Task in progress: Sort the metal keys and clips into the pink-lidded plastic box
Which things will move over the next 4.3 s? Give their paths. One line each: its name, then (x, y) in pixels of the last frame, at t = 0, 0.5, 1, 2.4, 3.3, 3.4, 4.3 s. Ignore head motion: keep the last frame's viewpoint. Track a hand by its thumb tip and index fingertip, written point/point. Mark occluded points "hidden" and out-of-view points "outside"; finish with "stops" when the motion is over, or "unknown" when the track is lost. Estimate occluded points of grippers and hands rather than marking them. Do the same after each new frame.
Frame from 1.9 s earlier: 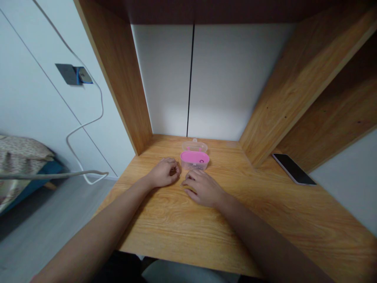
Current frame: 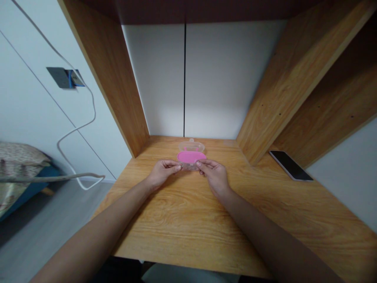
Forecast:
small silver metal clip: (196, 164) (188, 168) (187, 173) (186, 175) (202, 159) (204, 157) (208, 157)
left hand: (182, 168)/(182, 168) (186, 172)/(185, 171) (188, 177)/(188, 176) (187, 177)/(186, 180) (184, 171)/(182, 175) (184, 170)/(182, 173) (168, 162)/(172, 161)
right hand: (197, 163)/(198, 162) (189, 170)/(191, 169) (187, 173)/(188, 173) (185, 181)/(184, 175) (202, 161)/(203, 158) (204, 159)/(206, 156) (209, 155)/(208, 155)

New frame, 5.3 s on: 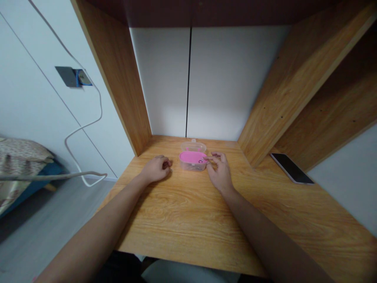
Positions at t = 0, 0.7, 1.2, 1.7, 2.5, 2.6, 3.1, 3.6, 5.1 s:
small metal ring clip: hidden hidden (187, 173) (188, 174) (188, 175) (188, 175) (188, 175) (188, 174) (200, 162)
left hand: (167, 169)/(169, 167) (175, 163)/(175, 165) (189, 176)/(186, 172) (189, 176)/(188, 174) (188, 176)/(187, 174) (188, 176)/(187, 174) (188, 176)/(187, 174) (188, 175)/(187, 174) (184, 165)/(182, 165)
right hand: (209, 164)/(204, 158) (208, 165)/(203, 160) (190, 177)/(185, 176) (191, 177)/(187, 178) (191, 177)/(187, 176) (191, 177)/(188, 176) (191, 177)/(188, 176) (191, 176)/(188, 176) (203, 164)/(201, 163)

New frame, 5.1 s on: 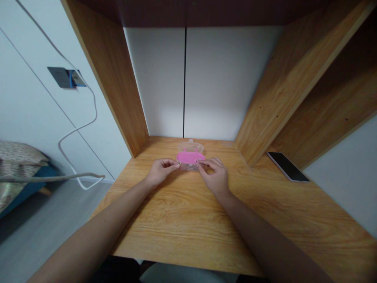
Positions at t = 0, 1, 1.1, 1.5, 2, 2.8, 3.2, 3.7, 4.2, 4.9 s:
small metal ring clip: (197, 163) (185, 174) (185, 174) (185, 174) (183, 175) (185, 176) (185, 177) (185, 176) (196, 161) (191, 162)
left hand: (181, 166)/(179, 166) (185, 177)/(186, 176) (185, 177)/(186, 177) (186, 177)/(185, 178) (185, 177)/(183, 179) (185, 176)/(186, 178) (185, 178)/(185, 181) (185, 176)/(185, 179) (183, 170)/(182, 177) (175, 162)/(177, 166)
right hand: (200, 165)/(198, 163) (188, 177)/(186, 177) (188, 177)/(187, 177) (187, 177)/(184, 176) (188, 177)/(183, 174) (186, 179)/(184, 176) (186, 180)/(183, 178) (187, 178)/(184, 176) (198, 163)/(198, 161) (193, 164)/(194, 159)

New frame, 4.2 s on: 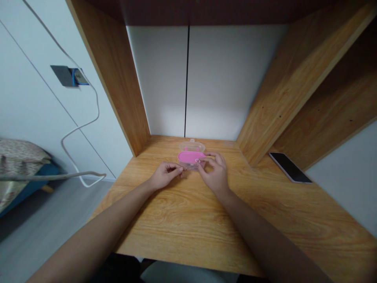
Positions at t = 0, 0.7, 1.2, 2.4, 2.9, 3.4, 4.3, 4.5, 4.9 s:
left hand: (184, 169)/(183, 176) (177, 161)/(178, 165) (163, 169)/(166, 165) (186, 175)/(185, 175) (187, 175)/(187, 171) (188, 179)/(187, 175) (188, 178)/(185, 173) (188, 179)/(185, 174) (189, 179)/(192, 179)
right hand: (200, 163)/(199, 160) (194, 163)/(196, 159) (196, 168)/(196, 160) (190, 175)/(187, 173) (192, 174)/(190, 173) (190, 175)/(189, 174) stops

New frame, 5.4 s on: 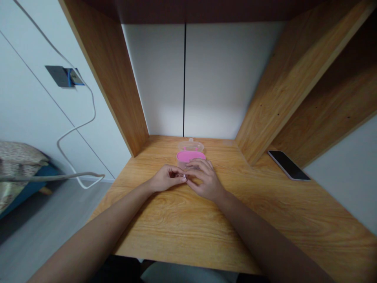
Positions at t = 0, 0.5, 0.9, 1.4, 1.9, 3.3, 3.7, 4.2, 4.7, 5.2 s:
tiny metal clip: (185, 177) (186, 177) (186, 175) (186, 175) (186, 175) (185, 175) (185, 176) (185, 177) (185, 177) (184, 157)
left hand: (188, 180)/(189, 179) (187, 179)/(188, 177) (187, 178)/(189, 177) (186, 177)/(189, 177) (186, 176)/(187, 178) (186, 178)/(186, 178) (186, 178)/(186, 178) (187, 179)/(187, 179) (187, 178)/(186, 179) (183, 159)/(183, 159)
right hand: (189, 178)/(183, 173) (188, 178)/(184, 174) (188, 177)/(185, 173) (188, 177)/(186, 174) (187, 177)/(185, 173) (187, 178)/(184, 174) (187, 178)/(183, 174) (188, 179)/(183, 175) (187, 180)/(183, 173) (204, 164)/(201, 154)

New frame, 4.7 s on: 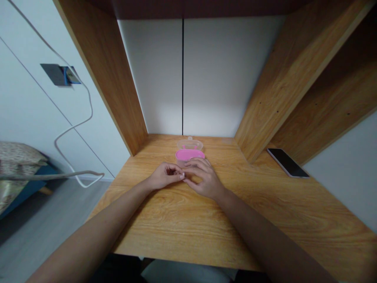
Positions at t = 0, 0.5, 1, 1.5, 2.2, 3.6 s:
tiny metal clip: (184, 175) (183, 155) hidden hidden hidden hidden
left hand: (186, 177)/(185, 177) (182, 157)/(182, 157) (183, 152)/(183, 151) (186, 165)/(175, 145) (186, 167)/(179, 145) (188, 166)/(185, 150)
right hand: (186, 178)/(182, 171) (204, 162)/(200, 152) (203, 161)/(203, 150) (194, 166)/(210, 144) (197, 167)/(203, 145) (193, 167)/(195, 157)

